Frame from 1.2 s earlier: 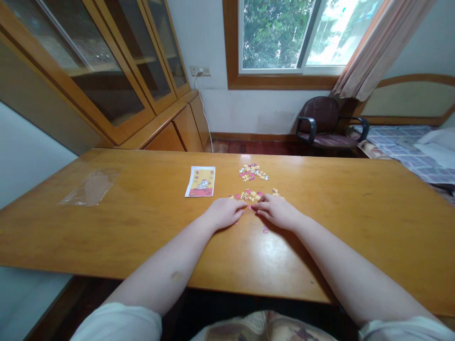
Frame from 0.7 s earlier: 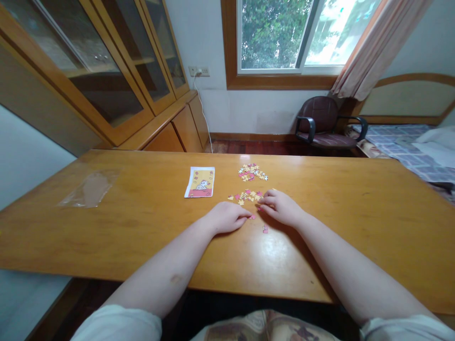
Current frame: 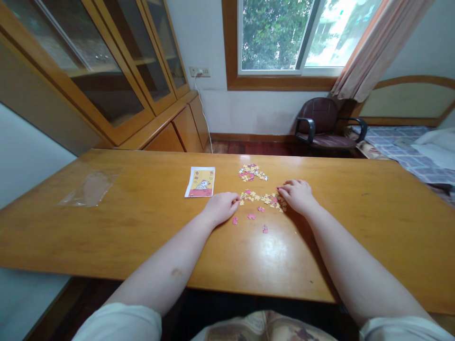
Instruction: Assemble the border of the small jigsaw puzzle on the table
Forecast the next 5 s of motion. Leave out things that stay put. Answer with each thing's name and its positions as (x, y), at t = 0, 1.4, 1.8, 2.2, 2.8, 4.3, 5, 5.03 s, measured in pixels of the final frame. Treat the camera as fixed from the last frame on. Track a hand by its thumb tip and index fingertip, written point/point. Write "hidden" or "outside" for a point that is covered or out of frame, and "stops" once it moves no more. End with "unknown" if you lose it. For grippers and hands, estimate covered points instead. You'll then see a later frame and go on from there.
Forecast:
yellow puzzle piece: (279, 190) (292, 194) (291, 192) hidden hidden (293, 193) stops
pink puzzle piece: hidden hidden (237, 197) (237, 197) hidden (238, 198) (239, 207) (241, 207)
left hand: (238, 202)/(238, 204) (249, 225)/(257, 225) (247, 215)/(253, 216) (241, 211)/(248, 211) (242, 210)/(249, 209) (230, 201)/(238, 197) (228, 207)/(234, 208) (229, 208)/(236, 209)
right hand: (280, 189)/(278, 190) (294, 193)/(294, 194) (292, 186)/(292, 192) (285, 197)/(279, 198) (275, 200)/(273, 199) (257, 211)/(254, 205) (271, 197)/(268, 195) (271, 198)/(267, 195)

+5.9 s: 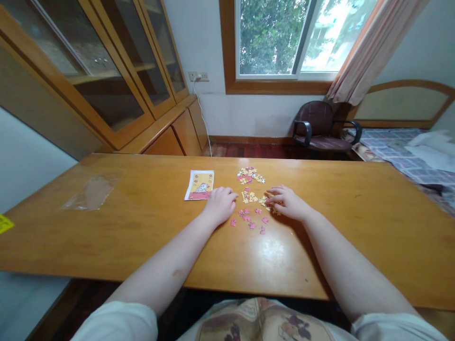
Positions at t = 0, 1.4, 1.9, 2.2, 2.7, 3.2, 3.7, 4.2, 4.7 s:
left hand: (232, 201)/(238, 199) (230, 205)/(234, 205) (232, 208)/(239, 209) (228, 205)/(234, 206) (225, 204)/(225, 205) (227, 208)/(227, 209) (226, 210)/(226, 211) (241, 210)/(237, 208) (242, 212)/(241, 212)
right hand: (275, 204)/(266, 203) (277, 202)/(266, 201) (267, 210)/(256, 209) (257, 215)/(251, 206) (249, 229)/(242, 212) (254, 223)/(251, 219) (255, 226)/(254, 223) (266, 200)/(263, 201) (262, 213)/(261, 215)

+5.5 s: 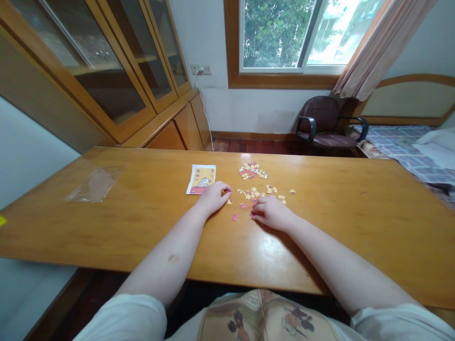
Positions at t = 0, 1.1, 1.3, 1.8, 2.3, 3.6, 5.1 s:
left hand: (229, 193)/(230, 194) (229, 197)/(230, 198) (230, 196)/(231, 198) (230, 197)/(230, 198) (235, 219)/(238, 216) (250, 216)/(254, 209) (247, 218)/(248, 215)
right hand: (252, 217)/(253, 216) (270, 212)/(267, 213) (267, 219)/(265, 216) (270, 215)/(268, 214) (271, 214)/(267, 214) (267, 202)/(265, 201) (257, 214)/(257, 212)

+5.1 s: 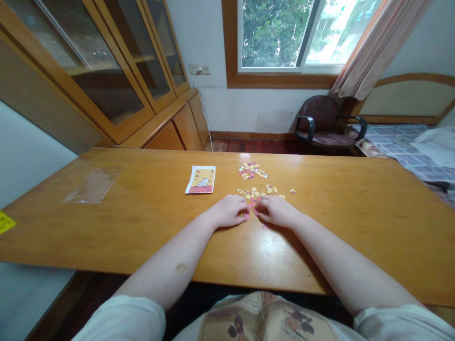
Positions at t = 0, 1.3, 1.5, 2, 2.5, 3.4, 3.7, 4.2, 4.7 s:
left hand: (248, 218)/(249, 215) (250, 216)/(253, 212) (250, 215)/(253, 213) (254, 218)/(258, 211) (256, 216)/(260, 209) (233, 206)/(234, 207) (238, 216)/(236, 212) (234, 213)/(233, 214) (235, 214)/(233, 214)
right hand: (258, 214)/(257, 212) (256, 212)/(256, 212) (260, 209)/(258, 209) (263, 208)/(264, 209) (265, 208)/(265, 208) (264, 200)/(258, 200) (264, 200)/(260, 201) (264, 200)/(265, 201) (264, 207)/(265, 209)

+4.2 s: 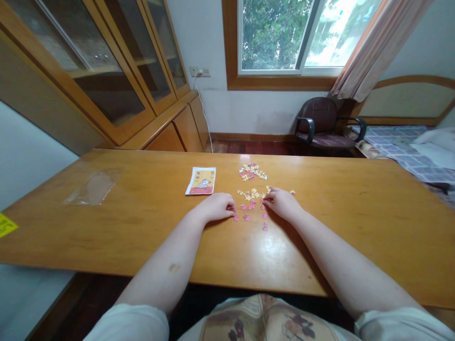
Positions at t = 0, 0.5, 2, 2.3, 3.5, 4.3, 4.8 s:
pink puzzle piece: (264, 216) (264, 214) (252, 218) (252, 216) hidden hidden hidden
right hand: (264, 201)/(265, 203) (264, 209)/(265, 210) (253, 221)/(254, 223) (254, 217)/(255, 220) (244, 218)/(248, 218) (241, 219)/(243, 218) (242, 220)/(241, 221)

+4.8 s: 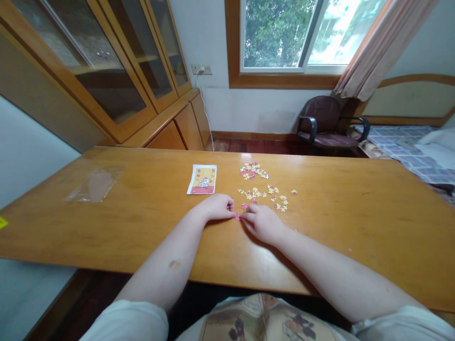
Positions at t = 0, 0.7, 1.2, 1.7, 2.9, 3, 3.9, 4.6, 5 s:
left hand: (234, 216)/(230, 216) (234, 216)/(231, 216) (235, 216)/(231, 216) (235, 216)/(231, 216) (239, 216)/(238, 212) (239, 218)/(238, 213) (233, 196)/(231, 198) (243, 206)/(244, 204) (251, 215)/(249, 213)
right hand: (242, 219)/(242, 220) (242, 221)/(239, 219) (242, 220)/(239, 220) (242, 222)/(242, 221) (257, 213)/(258, 214) (260, 210)/(263, 212) (249, 215)/(252, 214) (268, 198)/(266, 198) (274, 199)/(274, 199)

